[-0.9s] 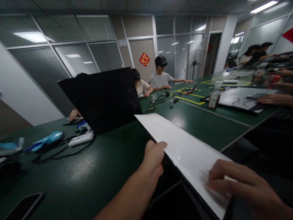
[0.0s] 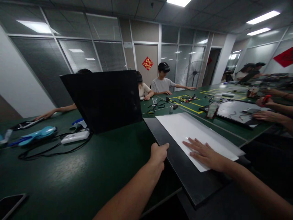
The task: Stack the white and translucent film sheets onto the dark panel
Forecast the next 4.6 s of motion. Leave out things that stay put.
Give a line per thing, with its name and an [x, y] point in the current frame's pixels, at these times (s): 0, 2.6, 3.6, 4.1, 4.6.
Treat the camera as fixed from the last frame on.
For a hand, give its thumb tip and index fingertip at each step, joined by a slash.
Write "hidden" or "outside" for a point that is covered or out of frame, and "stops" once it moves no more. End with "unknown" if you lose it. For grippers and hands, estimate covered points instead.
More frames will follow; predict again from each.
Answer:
dark rectangular panel: [188, 156] [102, 184] stops
translucent film sheet: [195, 138] [104, 187] hidden hidden hidden
translucent film sheet: hidden [195, 140] [102, 184] stops
left hand: [167, 138]/[167, 140] outside/[113, 214] outside/[112, 202] outside/[116, 200] outside/[118, 211]
right hand: [190, 154]/[185, 143] [207, 165]/[200, 153] [194, 181]/[190, 160] unknown

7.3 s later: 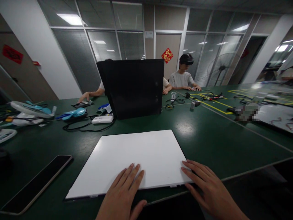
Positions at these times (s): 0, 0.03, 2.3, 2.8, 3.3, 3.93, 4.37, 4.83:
dark rectangular panel: [133, 161] [133, 161] [203, 174] [217, 173] [217, 162] [175, 162] [131, 168] [135, 167]
white film sheet: [133, 160] [133, 160] [202, 172] [223, 160] [242, 148] [244, 140] [230, 143] [228, 152]
left hand: [141, 197]/[145, 172] [141, 197]/[145, 172] [165, 158]/[163, 150] [190, 135]/[187, 135] [195, 133]/[191, 133] [154, 144]/[151, 140] [110, 176]/[108, 168] unknown

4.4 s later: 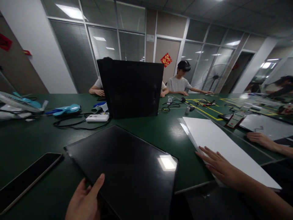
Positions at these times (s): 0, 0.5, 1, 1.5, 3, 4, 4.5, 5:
dark rectangular panel: [126, 168] [128, 164] [129, 160] [131, 156] stops
white film sheet: [220, 147] [217, 155] [195, 155] [133, 176] [131, 156] stops
translucent film sheet: hidden hidden [225, 152] [225, 152] [210, 151] [135, 165] [130, 161] [131, 156]
right hand: [206, 166]/[197, 153] [231, 211]/[217, 178] [224, 207]/[207, 190] [200, 208]/[183, 199] [226, 172]/[220, 159] [191, 187]/[184, 173] [182, 174]/[177, 163] [204, 187]/[206, 164]

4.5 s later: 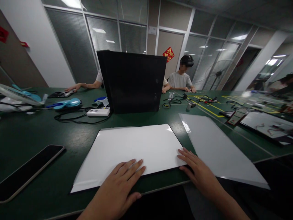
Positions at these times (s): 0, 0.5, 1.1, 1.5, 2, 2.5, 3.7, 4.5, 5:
dark rectangular panel: [133, 153] [133, 153] [133, 153] [133, 153] [133, 153] [133, 153] [133, 153] [136, 148] [137, 150]
white film sheet: [133, 153] [133, 153] [133, 153] [133, 153] [133, 153] [133, 153] [133, 153] [136, 148] [137, 150]
translucent film sheet: hidden hidden [218, 146] [218, 146] [218, 146] [214, 149] [133, 148] [135, 150] [137, 150]
translucent film sheet: [215, 147] [215, 147] [190, 149] [128, 157] [133, 149] [132, 150] hidden hidden hidden
left hand: [137, 189]/[147, 169] [135, 182]/[145, 165] [127, 177]/[136, 160] [129, 178]/[136, 164] [130, 178]/[135, 167] [130, 178]/[134, 165] [133, 179]/[137, 161] [120, 172]/[126, 158] [109, 130]/[108, 126]
right hand: [182, 168]/[177, 157] [203, 181]/[206, 159] [193, 174]/[183, 166] [189, 165]/[178, 161] [182, 162]/[179, 149] [220, 188]/[211, 169] [178, 164]/[173, 154] [162, 126]/[162, 121] [162, 126]/[161, 122]

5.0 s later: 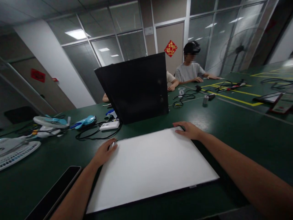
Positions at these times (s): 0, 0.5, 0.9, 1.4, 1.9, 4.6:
dark rectangular panel: [149, 165] [151, 162] [150, 163] [150, 162] [151, 162] [218, 195]
white film sheet: [149, 165] [151, 162] [150, 163] [150, 162] [151, 162] [235, 190]
translucent film sheet: [149, 165] [150, 163] [149, 164] [150, 162] [151, 162] [231, 176]
left hand: [119, 143]/[118, 138] [118, 147]/[118, 142] [119, 148]/[118, 143] [119, 145]/[118, 140] [118, 144]/[116, 140] [198, 172]/[187, 162]
right hand: [175, 130]/[174, 125] [177, 132]/[177, 129] [176, 134]/[173, 128] [176, 134]/[174, 128] [176, 133]/[174, 128] outside/[210, 187]

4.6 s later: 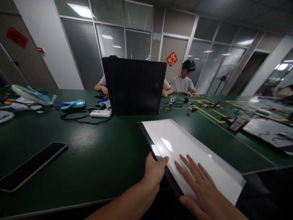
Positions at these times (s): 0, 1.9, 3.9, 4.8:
dark rectangular panel: [179, 162] [128, 155] stops
white film sheet: [188, 156] [199, 144] stops
translucent film sheet: [189, 156] [176, 152] [137, 153] hidden
translucent film sheet: hidden hidden [202, 146] [137, 153]
left hand: [171, 156]/[164, 151] [138, 192]/[145, 171] [133, 179]/[134, 157] [139, 194]/[144, 171]
right hand: [181, 195]/[176, 164] [194, 182]/[179, 170] [210, 184]/[197, 168] [201, 176]/[199, 159]

